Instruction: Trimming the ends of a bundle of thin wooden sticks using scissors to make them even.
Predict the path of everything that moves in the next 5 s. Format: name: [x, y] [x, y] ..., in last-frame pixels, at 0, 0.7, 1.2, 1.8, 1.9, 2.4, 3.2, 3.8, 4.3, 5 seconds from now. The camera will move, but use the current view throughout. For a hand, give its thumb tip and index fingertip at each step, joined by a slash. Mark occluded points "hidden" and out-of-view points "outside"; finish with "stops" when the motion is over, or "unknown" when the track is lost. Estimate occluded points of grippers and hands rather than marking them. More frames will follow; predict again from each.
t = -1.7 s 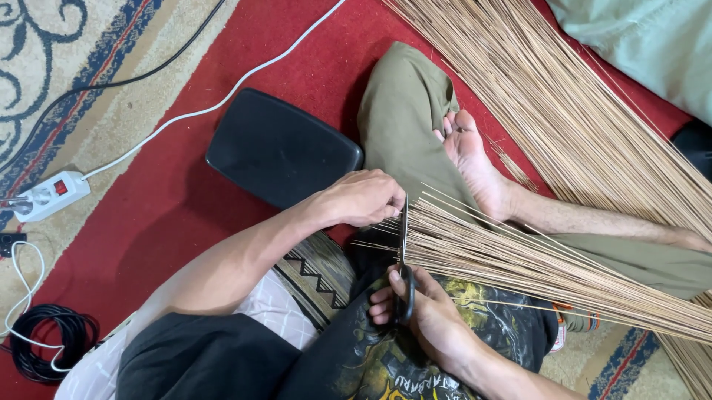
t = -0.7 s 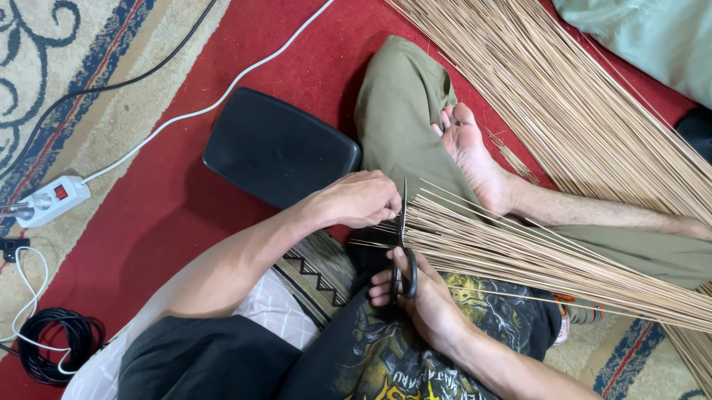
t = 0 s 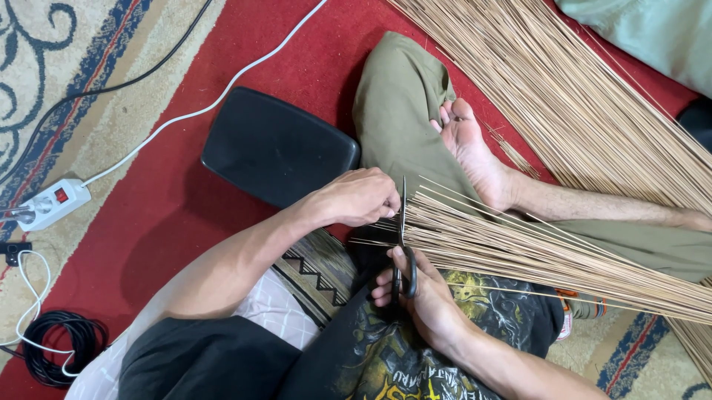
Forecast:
black-handled scissors: [402, 246] [396, 260] [433, 230] [556, 198] [566, 201] [591, 194] [541, 153] [526, 143] [535, 140] [526, 140]
left hand: [384, 211]/[387, 215] [373, 207]/[373, 212] [388, 206]/[381, 210] [518, 211]/[513, 214] [529, 212]/[523, 215] [528, 188]/[521, 193] [505, 167]/[500, 172] [505, 154]/[501, 160] [497, 161]/[506, 146] [497, 161]/[505, 157]
right hand: [399, 250]/[386, 255] [393, 264]/[383, 268] [416, 260]/[413, 234] [514, 217]/[543, 197] [524, 220]/[552, 202] [556, 210]/[582, 198] [530, 184]/[541, 161] [528, 172]/[532, 155] [538, 168]/[541, 152] [527, 169]/[533, 149]

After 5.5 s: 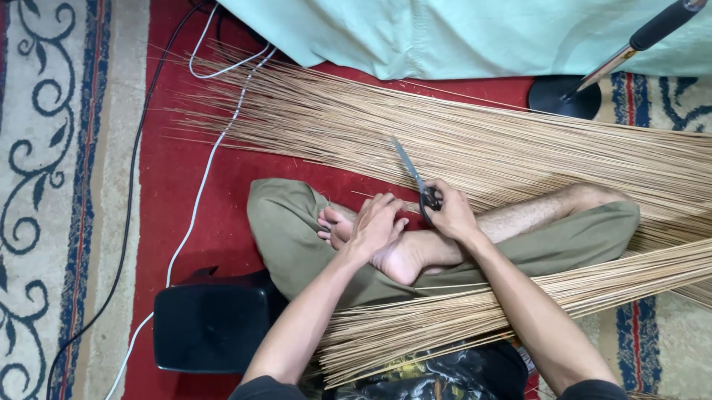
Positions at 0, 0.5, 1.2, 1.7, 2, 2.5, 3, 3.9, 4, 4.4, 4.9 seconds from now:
black-handled scissors: [418, 181] [417, 217] [351, 369] outside outside outside outside outside outside [301, 393] [304, 388]
left hand: [403, 223]/[405, 212] [354, 291]/[354, 279] [295, 337]/[296, 332] [287, 353]/[292, 345] [286, 352]/[290, 352] [283, 346]/[291, 347] [285, 339]/[289, 339] stops
right hand: [423, 210]/[422, 186] [412, 242]/[414, 214] [352, 396]/[346, 376] outside outside outside outside outside outside outside outside

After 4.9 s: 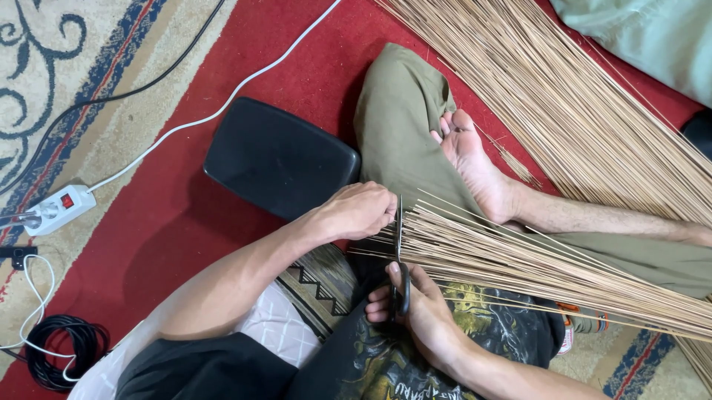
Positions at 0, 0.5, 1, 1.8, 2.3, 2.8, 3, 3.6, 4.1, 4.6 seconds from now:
black-handled scissors: [398, 260] [399, 261] [399, 261] [399, 264] [388, 276] [450, 229] [486, 203] [539, 195] [570, 193] [572, 175]
left hand: [384, 214]/[384, 216] [384, 215]/[384, 218] [384, 214]/[384, 219] [383, 216]/[384, 219] [358, 211]/[358, 212] [387, 202]/[389, 199] [423, 206]/[424, 205] [512, 216]/[511, 215] [525, 205]/[532, 201] [523, 191]/[529, 190]
right hand: [395, 266]/[385, 272] [396, 266]/[384, 275] [395, 266]/[384, 274] [394, 271]/[384, 274] [388, 286]/[374, 288] [434, 262]/[437, 235] [461, 232]/[480, 201] [514, 222]/[530, 198] [544, 210]/[559, 197] [552, 197]/[570, 179]

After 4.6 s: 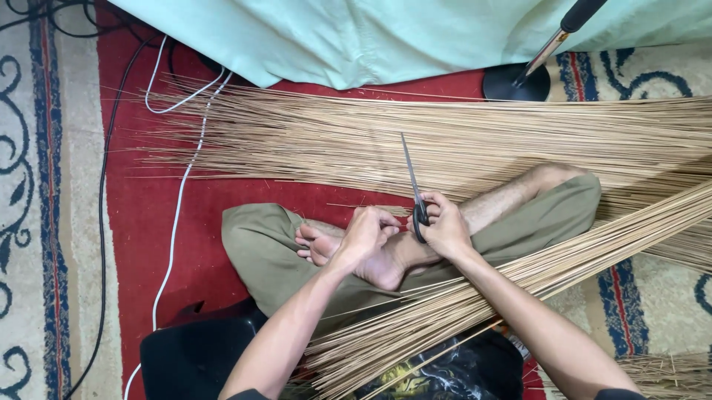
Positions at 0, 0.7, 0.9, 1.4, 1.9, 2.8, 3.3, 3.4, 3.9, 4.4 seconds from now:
black-handled scissors: [416, 196] [396, 176] [396, 175] [399, 175] [409, 182] [355, 302] outside outside outside outside
left hand: [393, 231]/[397, 227] [393, 201]/[395, 204] [397, 191]/[397, 197] [388, 210]/[392, 204] [392, 223]/[389, 212] [301, 338]/[303, 335] [291, 361]/[299, 353] [292, 363]/[299, 354] [293, 361]/[293, 363] [294, 355]/[294, 357]
right hand: [412, 227]/[419, 198] [406, 201]/[404, 182] [407, 201]/[405, 181] [408, 202]/[406, 181] [416, 208]/[414, 187] [350, 316]/[347, 304] outside outside outside outside

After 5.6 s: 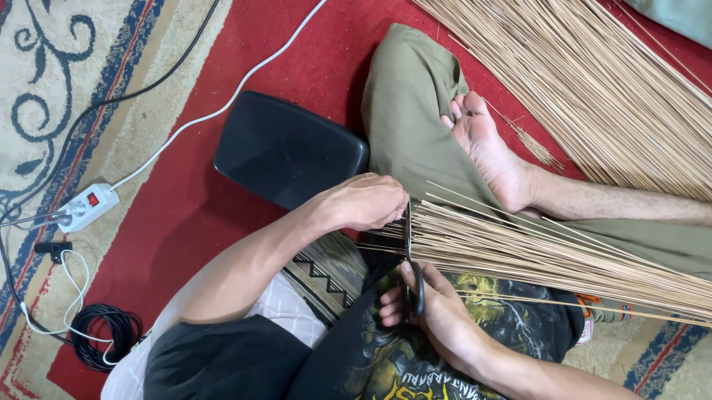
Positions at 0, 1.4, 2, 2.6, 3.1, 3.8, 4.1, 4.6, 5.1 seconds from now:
black-handled scissors: [408, 262] [409, 263] [411, 243] [531, 136] [558, 143] [570, 133] [564, 133] [568, 133] [571, 130]
left hand: [395, 214]/[391, 214] [390, 209]/[389, 215] [374, 199]/[371, 203] [471, 166]/[467, 170] [528, 171]/[522, 174] [548, 157]/[544, 162] [553, 152]/[545, 154] [539, 152]/[541, 151] [542, 148]/[541, 147]
right hand: [407, 263]/[393, 276] [406, 272]/[395, 277] [409, 263]/[395, 251] [500, 169]/[526, 142] [537, 178]/[559, 148] [567, 165]/[576, 142] [561, 162]/[569, 140] [564, 159]/[573, 138] [566, 161]/[576, 138]

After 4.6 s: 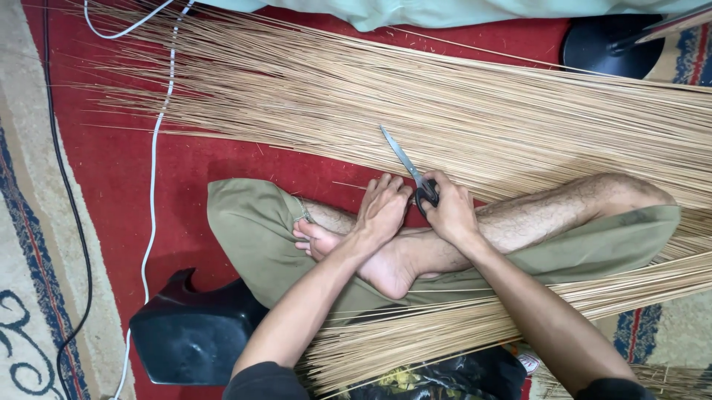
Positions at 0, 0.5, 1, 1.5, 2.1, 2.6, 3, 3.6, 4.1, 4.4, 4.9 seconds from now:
black-handled scissors: [415, 176] [411, 179] [402, 177] [403, 176] [406, 177] [383, 218] [320, 335] outside outside outside outside
left hand: [402, 203]/[404, 200] [383, 228]/[384, 224] [391, 217]/[386, 200] [379, 204]/[382, 192] [384, 202]/[381, 190] [319, 300]/[315, 289] [260, 362]/[259, 347] [261, 372]/[265, 362] stops
right hand: [423, 204]/[422, 178] [422, 210]/[420, 184] [415, 203]/[408, 177] [417, 204]/[412, 177] [418, 205]/[412, 179] [378, 248]/[385, 215] [325, 360]/[315, 338] outside outside outside outside

